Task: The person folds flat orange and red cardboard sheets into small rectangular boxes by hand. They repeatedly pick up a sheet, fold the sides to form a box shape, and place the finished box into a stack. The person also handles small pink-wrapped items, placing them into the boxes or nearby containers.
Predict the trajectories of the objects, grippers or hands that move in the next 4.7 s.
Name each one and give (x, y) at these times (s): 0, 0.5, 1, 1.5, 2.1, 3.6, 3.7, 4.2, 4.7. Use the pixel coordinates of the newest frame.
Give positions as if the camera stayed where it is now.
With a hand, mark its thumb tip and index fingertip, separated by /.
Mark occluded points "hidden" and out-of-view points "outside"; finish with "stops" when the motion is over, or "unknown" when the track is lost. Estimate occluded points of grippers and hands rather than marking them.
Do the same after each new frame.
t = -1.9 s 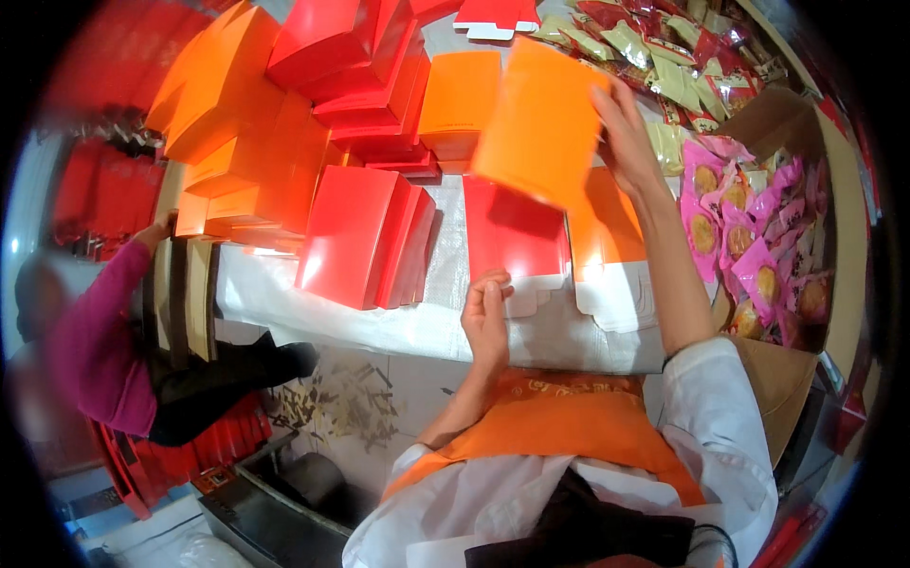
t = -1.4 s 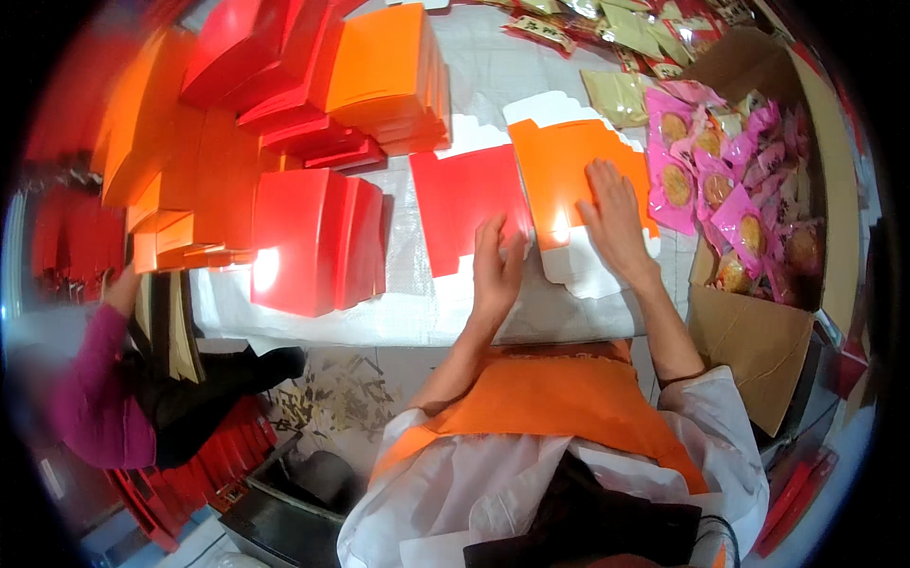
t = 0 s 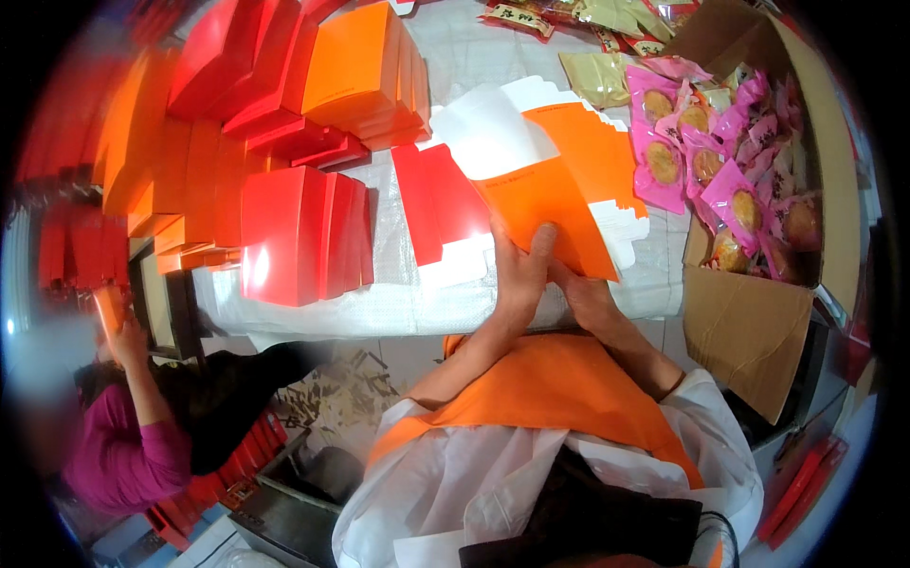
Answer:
orange cardboard box: (540, 210) (517, 238) (546, 304) (547, 299) (552, 300) (473, 212) (478, 211) (503, 219) (490, 212)
pink-wrapped pastry: (660, 163) (660, 163) (660, 163) (660, 163) (660, 163) (659, 157) (627, 169) (588, 201) (565, 175)
left hand: (535, 215)/(523, 196) (513, 255)/(487, 223) (522, 270)/(505, 232) (528, 262)/(502, 231) (528, 252)/(527, 242) (411, 228)/(403, 214) (416, 227)/(404, 213) (444, 230)/(429, 209) (424, 232)/(422, 211)
right hand: (548, 253)/(543, 229) (593, 284)/(580, 274) (569, 240)/(561, 248) (579, 245)/(581, 194) (577, 238)/(571, 228) (695, 155)/(678, 141) (670, 157)/(651, 147) (584, 173)/(569, 168) (580, 206)/(569, 199)

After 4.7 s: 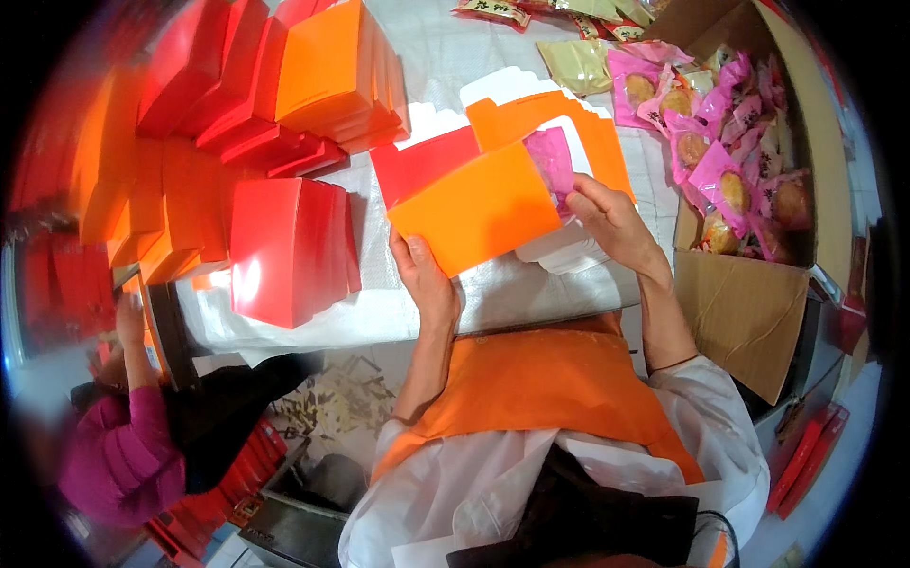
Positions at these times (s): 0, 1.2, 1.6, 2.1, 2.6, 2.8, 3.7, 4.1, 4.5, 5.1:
orange cardboard box: (476, 210) (537, 312) (523, 315) (523, 313) (522, 309) (520, 307) (298, 60) stops
orange cardboard box: (540, 121) (540, 121) (540, 121) (540, 121) (540, 121) (540, 121) (540, 121) (540, 146) (531, 158) (541, 159)
pink-wrapped pastry: (552, 168) (519, 269) hidden hidden hidden hidden hidden hidden hidden hidden
left hand: (409, 235)/(405, 213) (502, 281)/(485, 239) (497, 272)/(481, 264) (504, 268)/(488, 251) (490, 271)/(493, 263) (493, 274)/(493, 264) (443, 222)/(443, 208) (529, 194)/(497, 168) (486, 148)/(494, 140) (486, 150)/(501, 143)
right hand: (568, 199)/(556, 191) (556, 257)/(544, 230) (546, 269)/(553, 259) (551, 253)/(547, 242) (550, 252)/(539, 251) (550, 259)/(538, 240) (509, 72)/(504, 52) (549, 195)/(558, 152) (568, 204)/(566, 172) (582, 187)/(547, 181)

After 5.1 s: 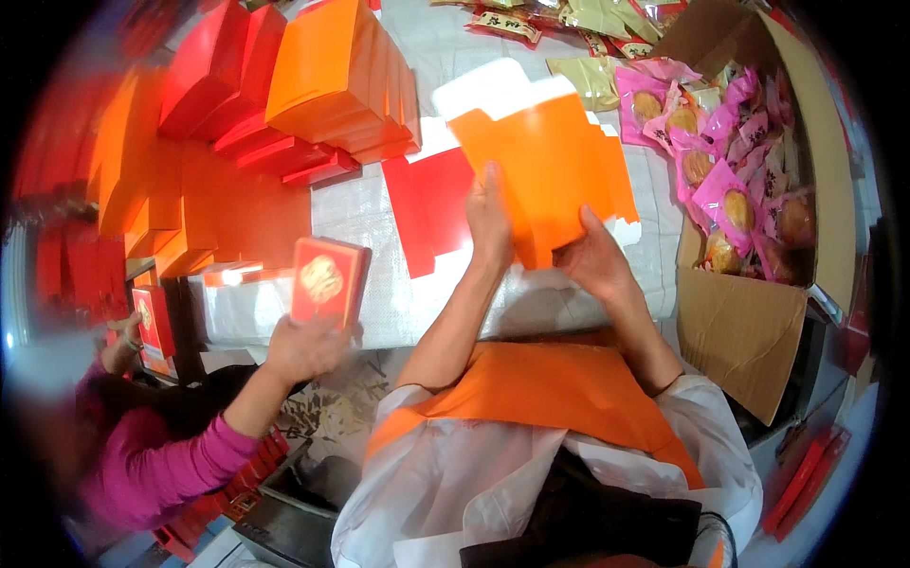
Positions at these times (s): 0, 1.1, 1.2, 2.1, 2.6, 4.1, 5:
orange cardboard box: (537, 177) (532, 298) (533, 301) (538, 292) (538, 303) (455, 228) (475, 217)
pink-wrapped pastry: (646, 106) (646, 106) (646, 106) (646, 106) (646, 106) (642, 87) (555, 162)
left hand: (491, 166)/(506, 159) (523, 305)/(491, 254) (519, 296)/(489, 245) (499, 230)/(509, 239) (515, 267)/(498, 257) (398, 244)/(392, 230) (421, 242)/(418, 225)
right hand: (584, 204)/(551, 197) (557, 244)/(550, 230) (555, 246)/(554, 244) (554, 214)/(552, 231) (550, 239)/(553, 234) (633, 100)/(641, 70) (571, 174)/(584, 139)

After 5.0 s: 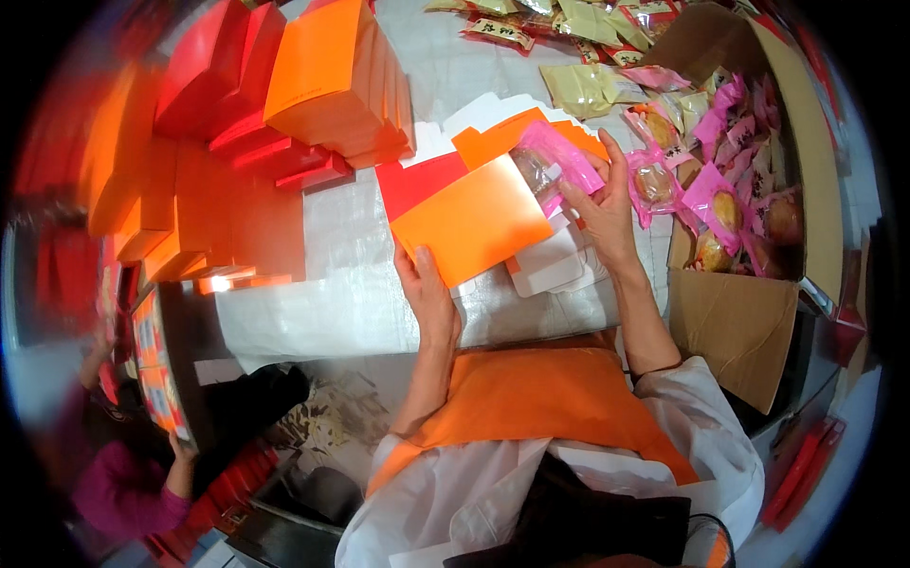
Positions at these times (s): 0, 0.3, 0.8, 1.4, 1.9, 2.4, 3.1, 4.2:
orange cardboard box: (472, 222) (473, 222) (536, 273) (520, 330) (515, 323) (518, 321) (497, 322) (293, 51)
orange cardboard box: (500, 139) (500, 139) (500, 139) (500, 139) (500, 139) (500, 139) (500, 139) (526, 170)
pink-wrapped pastry: (552, 166) (549, 180) (543, 204) (518, 287) (520, 277) (529, 280) hidden hidden
left hand: (417, 248)/(412, 231) (417, 249)/(417, 231) (488, 296)/(457, 259) (487, 257)/(498, 248) (504, 295)/(489, 282) (510, 278)/(503, 265) (487, 285)/(486, 275) (510, 208)/(483, 185)
right hand: (567, 179)/(579, 144) (567, 204)/(555, 183) (570, 242)/(567, 204) (545, 288)/(537, 268) (553, 270)/(554, 267) (553, 265)/(548, 254) (553, 306)/(545, 265) (538, 215)/(549, 173)

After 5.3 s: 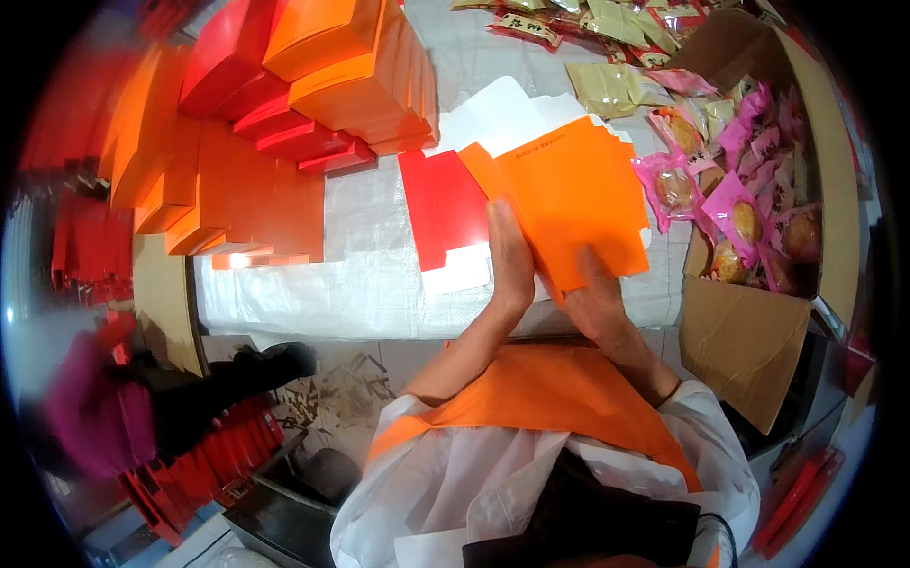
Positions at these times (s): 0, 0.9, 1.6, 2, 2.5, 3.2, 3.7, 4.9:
orange cardboard box: (566, 203) (542, 288) (547, 297) (549, 299) (550, 298) (551, 309) (475, 204) (529, 225)
left hand: (505, 199)/(524, 192) (536, 302)/(501, 244) (516, 250)/(502, 236) (530, 263)/(519, 248) (521, 263)/(526, 252) (536, 292)/(532, 263) (422, 217)/(413, 201) (481, 255)/(464, 237)
right hand: (591, 245)/(567, 217) (571, 233)/(570, 202) (579, 226)/(576, 208) (571, 244)/(565, 242) (567, 248)/(562, 244) (567, 267)/(554, 258) (659, 185)/(678, 147) (592, 203)/(580, 186)

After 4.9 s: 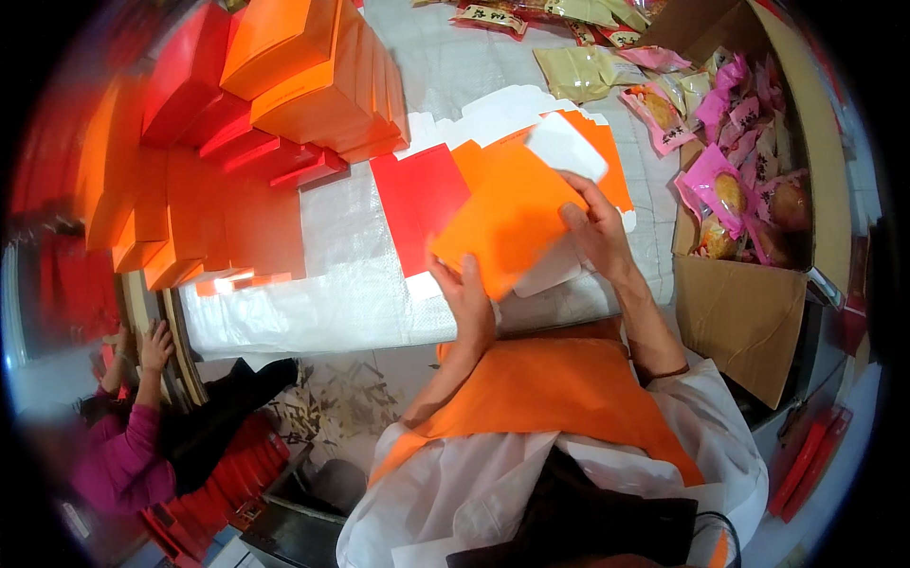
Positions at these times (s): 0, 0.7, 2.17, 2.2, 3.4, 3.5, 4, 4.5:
orange cardboard box: (509, 220) (532, 315) (514, 161) (494, 126) (251, 15) stops
orange cardboard box: (505, 149) (505, 149) hidden hidden (528, 188) (515, 180) (546, 198) (504, 214)
left hand: (463, 256)/(444, 238) (506, 277)/(494, 265) (391, 240)/(406, 226) (393, 245)/(407, 232) (499, 186)/(505, 173) (474, 181)/(492, 169) (491, 212)/(495, 201) (483, 222)/(489, 214)
right hand: (571, 192)/(557, 175) (555, 257)/(551, 245) (563, 113)/(545, 98) (551, 66)/(531, 53) (562, 206)/(559, 175) (576, 221)/(570, 197) (573, 235)/(556, 212) (527, 294)/(514, 286)

